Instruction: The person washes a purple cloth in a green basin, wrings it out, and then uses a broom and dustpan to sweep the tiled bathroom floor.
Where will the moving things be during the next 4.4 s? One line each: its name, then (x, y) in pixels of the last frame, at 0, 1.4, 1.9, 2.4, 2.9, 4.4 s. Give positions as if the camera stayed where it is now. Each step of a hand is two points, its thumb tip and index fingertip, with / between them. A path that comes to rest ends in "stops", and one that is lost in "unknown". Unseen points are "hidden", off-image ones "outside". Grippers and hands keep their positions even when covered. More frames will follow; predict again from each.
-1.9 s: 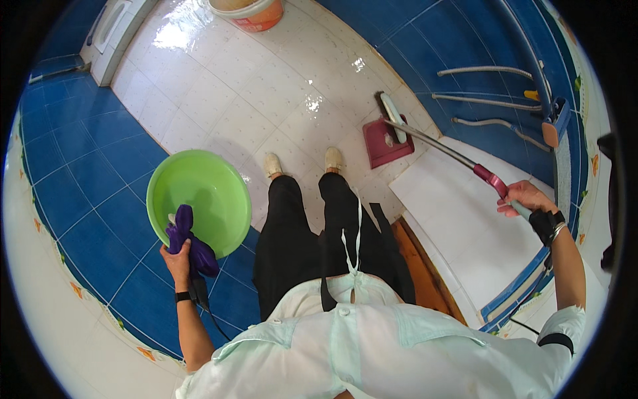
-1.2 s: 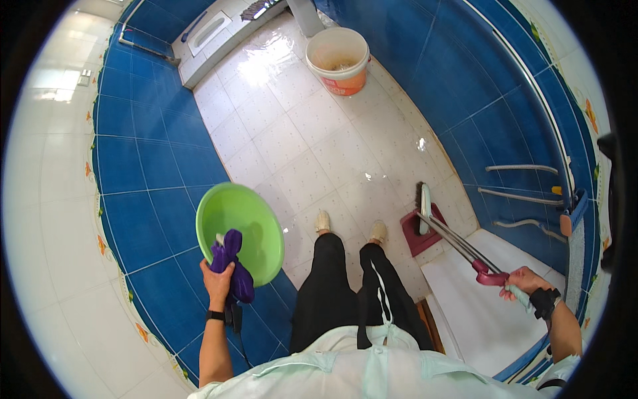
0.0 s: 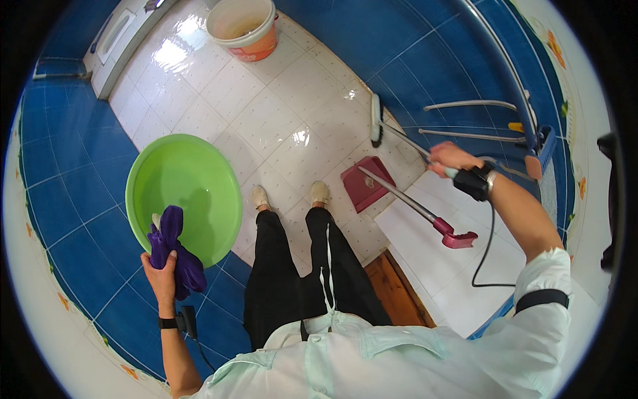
green plastic basin: (184, 198) (172, 172) (189, 76) (236, 4) (214, 12) (214, 12)
purple cloth: (176, 251) (172, 229) (171, 112) (210, 32) (223, 22) (223, 22)
mint-green broom with metal handle: (407, 141) (276, 134) (315, 153) (318, 150) (311, 160) (422, 214)
maroon long-handled dustpan: (368, 184) (368, 184) (368, 184) (368, 184) (368, 184) (265, 124)
left hand: (172, 251)/(159, 257) (161, 230)/(149, 238) (153, 94)/(152, 94) (199, 18)/(204, 23) (262, 35)/(269, 28) (135, 169)/(127, 146)
right hand: (428, 168)/(431, 170) (301, 157)/(301, 157) (345, 201)/(338, 194) (338, 225)/(342, 212) (314, 223)/(320, 207) (408, 260)/(419, 240)

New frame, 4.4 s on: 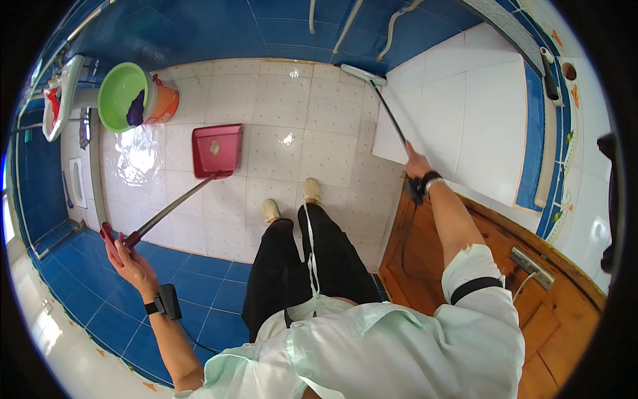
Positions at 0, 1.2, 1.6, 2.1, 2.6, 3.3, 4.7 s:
mint-green broom with metal handle: (390, 114) (387, 120) (337, 188) (311, 208) (194, 203) (287, 157) (148, 127)
maroon long-handled dustpan: (216, 151) (210, 201) (208, 201) (207, 201) (189, 217) (186, 222) (186, 221)
left hand: (115, 245)/(107, 236) (127, 298)/(123, 292) (127, 295)/(123, 290) (128, 298)/(124, 294) (127, 314)/(124, 311) (128, 304)/(126, 305) (123, 299)/(126, 303)
right hand: (412, 165)/(408, 138) (421, 167)/(414, 141) (363, 238)/(366, 212) (311, 239)/(328, 216) (214, 230)/(220, 208) (291, 173)/(295, 173) (162, 127)/(162, 126)

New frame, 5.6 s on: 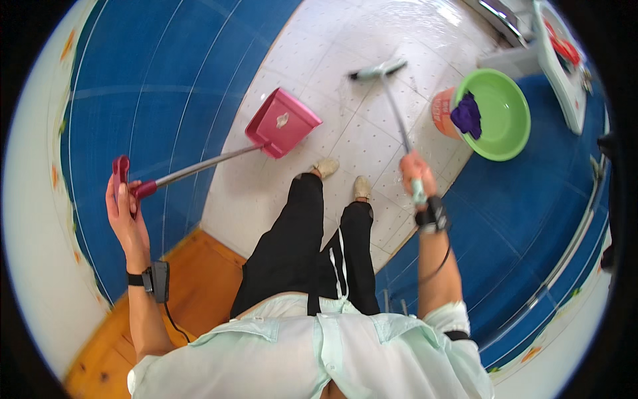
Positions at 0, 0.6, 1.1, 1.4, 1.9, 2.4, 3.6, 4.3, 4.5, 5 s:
mint-green broom with metal handle: (397, 118) (309, 209) (237, 269) (286, 228) (330, 172) (291, 271) (306, 150) (332, 102) (343, 74) (217, 202)
maroon long-handled dustpan: (282, 123) (269, 228) (305, 276) (311, 276) (307, 277) (330, 275) (320, 260) (328, 253) stops
left hand: (121, 188)/(118, 172) (166, 342)/(165, 337) (246, 374)/(241, 373) (265, 377)/(263, 376) (250, 387)/(253, 386) outside (292, 383)/(294, 382) (297, 373)/(296, 379) (281, 331)/(273, 334) (260, 190)/(257, 189)
right hand: (413, 151)/(412, 164) (363, 256)/(360, 230) (254, 272)/(257, 260) (318, 229)/(321, 216) (392, 204)/(384, 179) (317, 253)/(314, 249) (374, 154)/(361, 138) (374, 99)/(376, 102) (375, 89)/(376, 85) (232, 206)/(233, 202)

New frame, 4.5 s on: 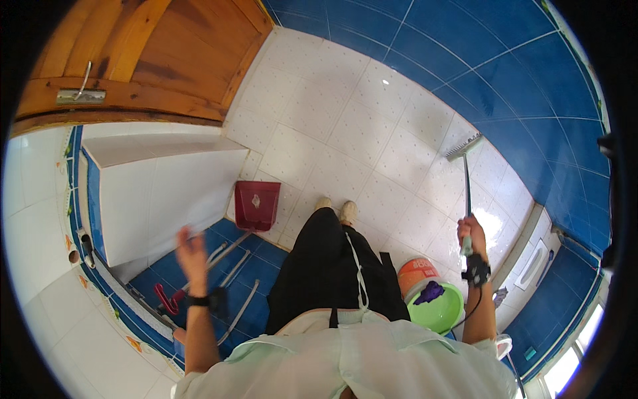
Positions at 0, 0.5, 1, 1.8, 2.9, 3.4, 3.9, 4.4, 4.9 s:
mint-green broom with metal handle: (468, 190) (308, 93) (379, 104) (319, 38) (454, 133) (507, 212) (477, 211) (461, 217) (379, 222)
left hand: (199, 235)/(188, 229) (331, 133)/(327, 128) (394, 139)/(391, 142) (326, 52)/(328, 58) (448, 164)/(446, 168) (495, 234)/(489, 236) (462, 230)/(460, 232) (444, 218)/(432, 215) (415, 165)/(404, 160)
right hand: (465, 217)/(466, 216) (345, 128)/(337, 122) (419, 143)/(410, 137) (349, 54)/(348, 54) (472, 185)/(470, 178) (500, 250)/(493, 246) (485, 241)/(476, 237) (450, 207)/(440, 216) (367, 217)/(364, 215)

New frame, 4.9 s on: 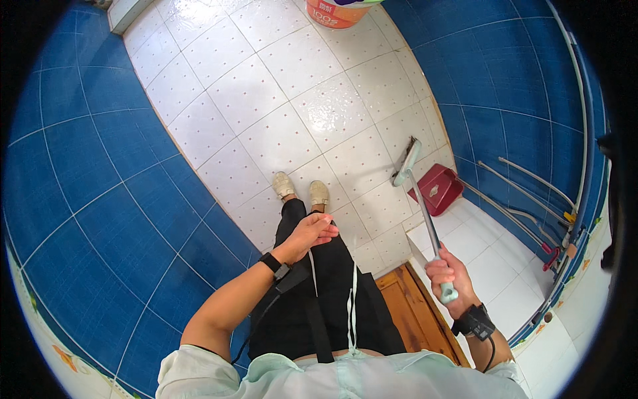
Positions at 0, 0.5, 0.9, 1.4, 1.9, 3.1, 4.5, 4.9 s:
green plastic basin: (364, 2) (364, 2) (364, 2) (364, 2) (364, 2) outside (166, 160) (178, 177)
purple cloth: outside outside outside outside outside outside (187, 165) (201, 177)
mint-green broom with metal handle: (425, 211) (289, 73) (347, 153) (332, 140) (455, 166) (440, 151) (370, 46) (336, 97)
white and orange bucket: (336, 13) (336, 13) (336, 13) (336, 13) (336, 13) (343, 23) (217, 143) (218, 144)
left hand: (329, 217)/(334, 219) (286, 209)/(293, 209) (272, 219)/(279, 218) (256, 224)/(262, 222) (237, 148)/(244, 148) outside (194, 190)/(200, 191) (200, 202)/(209, 198)
right hand: (442, 251)/(437, 241) (331, 90)/(336, 102) (412, 231)/(399, 205) (377, 197)/(362, 180) (468, 212)/(463, 204) (472, 214)/(459, 212) (445, 126)/(443, 104) (416, 154)/(404, 126)

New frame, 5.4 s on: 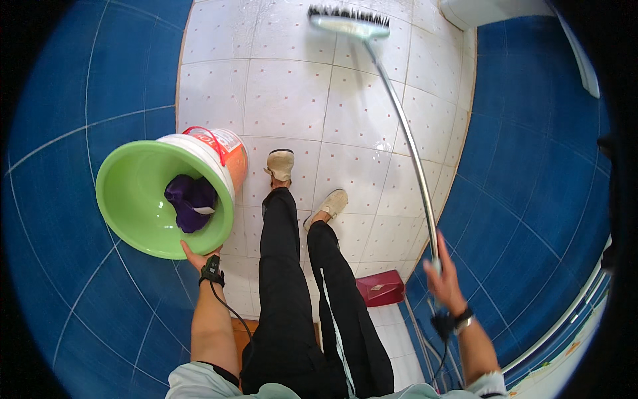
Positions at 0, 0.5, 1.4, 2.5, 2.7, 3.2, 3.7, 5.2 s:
mint-green broom with metal handle: (410, 140) (324, 156) (449, 151) (468, 110) (447, 178) (513, 87) (431, 293) (420, 242)
left hand: (180, 240)/(195, 231) (187, 251)/(201, 251) (183, 273)/(191, 270) (153, 212)/(166, 209) (144, 207)/(156, 205) (165, 249)/(174, 242) (215, 252)/(216, 247) (191, 330)/(193, 318)
right hand: (426, 264)/(440, 234) (376, 269)/(385, 233) (443, 274)/(451, 253) (479, 242)/(479, 220) (451, 302)/(451, 283) (519, 146)/(513, 138) (413, 374)/(416, 363) (396, 340)/(399, 327)

